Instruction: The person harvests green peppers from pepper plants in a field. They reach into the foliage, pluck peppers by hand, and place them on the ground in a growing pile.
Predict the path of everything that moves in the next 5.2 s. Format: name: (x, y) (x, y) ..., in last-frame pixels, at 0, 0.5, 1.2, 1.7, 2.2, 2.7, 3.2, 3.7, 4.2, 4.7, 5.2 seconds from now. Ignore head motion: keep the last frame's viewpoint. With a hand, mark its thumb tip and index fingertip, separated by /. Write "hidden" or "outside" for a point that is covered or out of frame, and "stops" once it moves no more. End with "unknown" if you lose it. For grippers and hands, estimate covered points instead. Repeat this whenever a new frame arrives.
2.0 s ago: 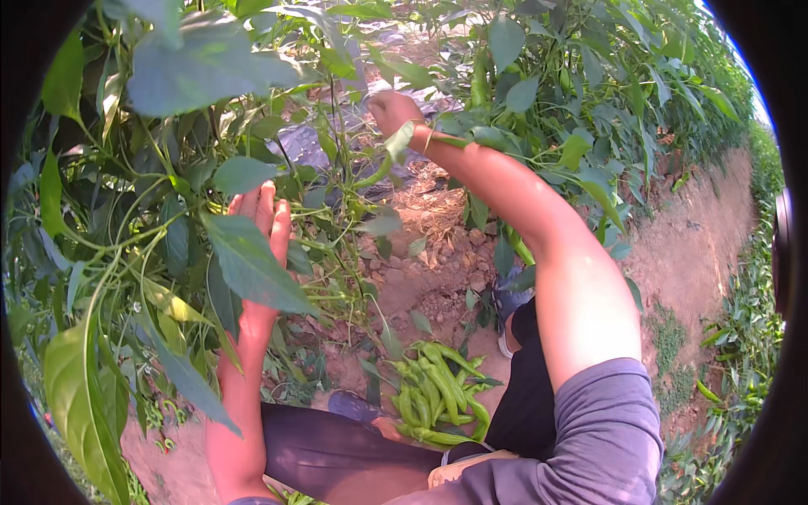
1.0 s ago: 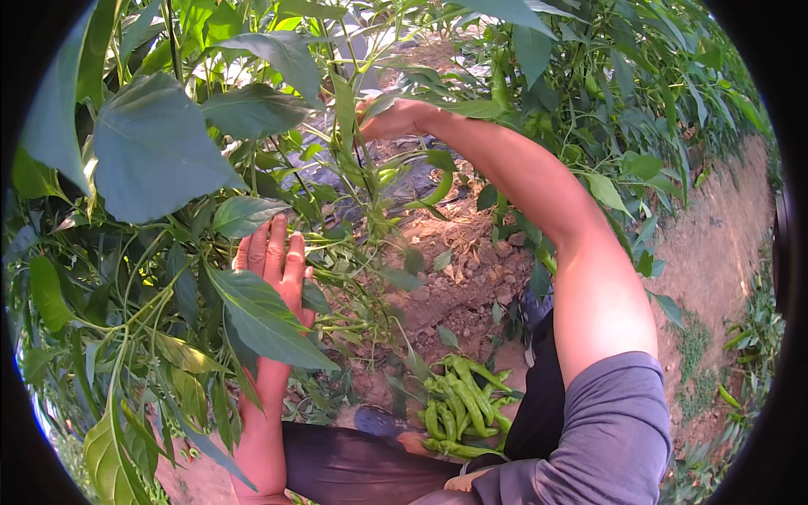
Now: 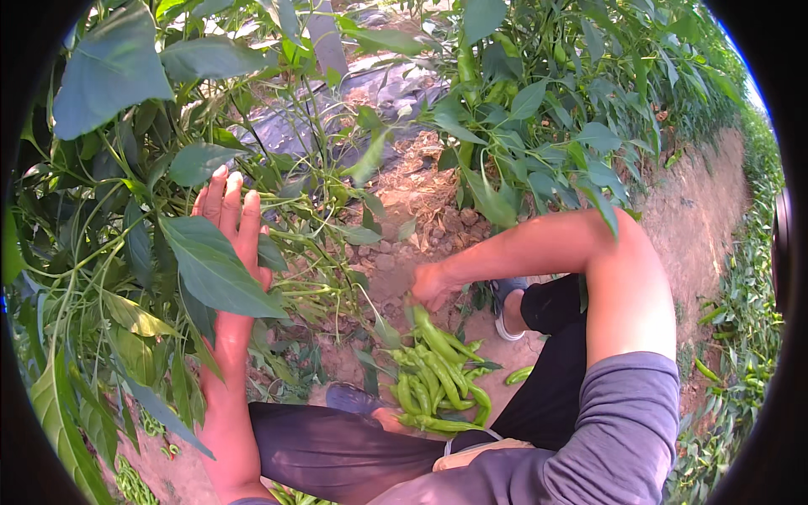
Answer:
leafy pepper plant: (183, 202) (202, 184) (206, 187) (205, 181) (186, 206) (189, 200) (206, 185) (189, 203) (187, 204) (187, 203) (192, 197)
long green pepper: (433, 336) (438, 343) (445, 354) (445, 354) (445, 354) (445, 354) (445, 354) (445, 354) (445, 354) hidden hidden
curved green pepper: hidden hidden hidden hidden (441, 218) (369, 186) (394, 188) (427, 192) (464, 303) (447, 349) (447, 349)
left hand: (251, 239)/(250, 192) (249, 241)/(251, 198) (247, 246)/(252, 197) (253, 242)/(257, 195) (262, 234)/(261, 191) (255, 239)/(257, 198) (250, 244)/(254, 196) (269, 228)/(270, 188) (269, 217)/(266, 182) (265, 239)/(261, 198) (264, 230)/(264, 189)
right hand: (407, 279)/(411, 280) (330, 195)/(337, 182) (352, 170)/(346, 160) (368, 158)/(360, 156) (382, 200)/(384, 202) (400, 201)/(398, 197) (352, 172)/(347, 170) (384, 160)/(381, 165) (422, 265)/(421, 268) (367, 144)/(368, 148) (411, 106)/(402, 121)

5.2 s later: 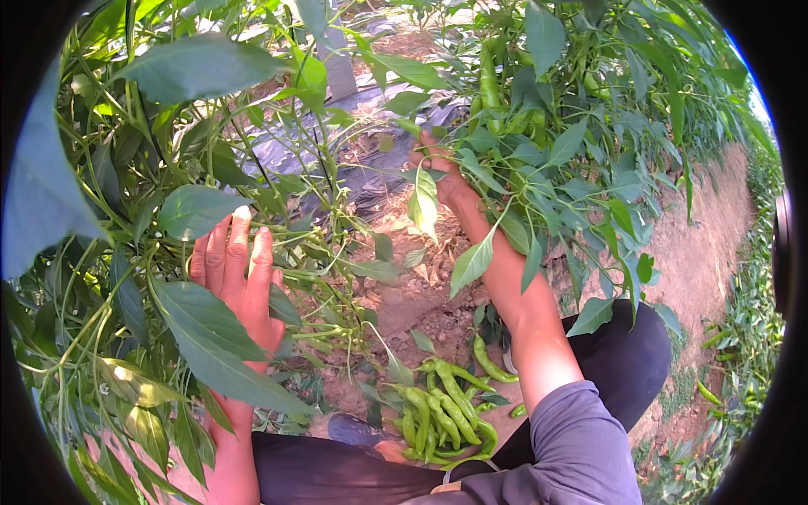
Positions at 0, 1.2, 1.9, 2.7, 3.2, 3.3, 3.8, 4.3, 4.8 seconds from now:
leafy pepper plant: (183, 237) (188, 224) (161, 248) (164, 244) (167, 241) (170, 240) (163, 241) stops
left hand: (265, 275)/(264, 231) (252, 286)/(251, 243) (258, 286)/(255, 246) (256, 282)/(252, 243) (251, 289)/(248, 249) (253, 287)/(253, 248) (252, 291)/(250, 252) stops
right hand: (425, 130)/(415, 146) (352, 241)/(345, 234) (324, 203)/(323, 190) (422, 209)/(424, 211) (341, 251)/(333, 245) (345, 253)/(351, 253) (405, 212)/(410, 207) (348, 213)/(354, 212) (235, 165)/(227, 159)

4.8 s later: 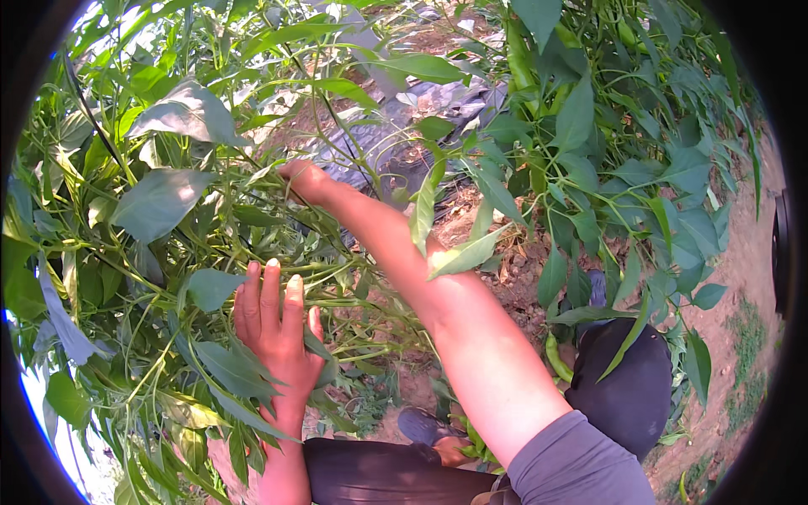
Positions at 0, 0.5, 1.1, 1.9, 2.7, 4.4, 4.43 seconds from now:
leafy pepper plant: (215, 278) (224, 275) (217, 256) (215, 253) (228, 257) (162, 394) (162, 394)
left hand: (304, 313)/(295, 282) (310, 310)/(300, 280) (318, 301)/(305, 272) (319, 293)/(307, 267) (312, 289)/(301, 259) (326, 424)/(307, 395) (330, 424)/(312, 395)
right hand: (290, 187)/(283, 182) (322, 182)/(320, 175) (333, 124)/(316, 149) (389, 161)/(388, 166) (488, 333)/(492, 332) (407, 197)/(407, 175) (413, 203)/(412, 179)

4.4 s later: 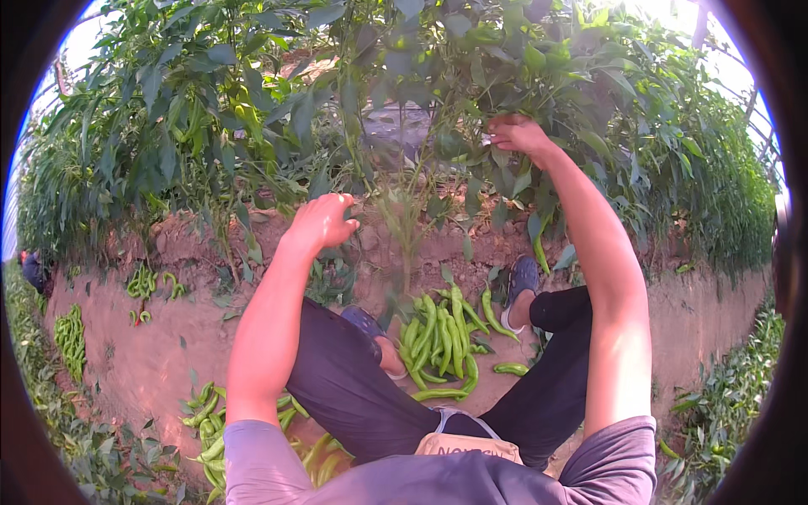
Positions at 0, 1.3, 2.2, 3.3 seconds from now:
thick green pepper: hidden hidden (544, 395) (484, 300)
left hand: (355, 224)/(349, 202) (414, 327)/(427, 320) (393, 346)/(404, 337) (496, 314)/(489, 289)
right hand: (491, 125)/(487, 124) (617, 350)/(614, 349) (532, 402)/(534, 403) (502, 295)/(490, 277)

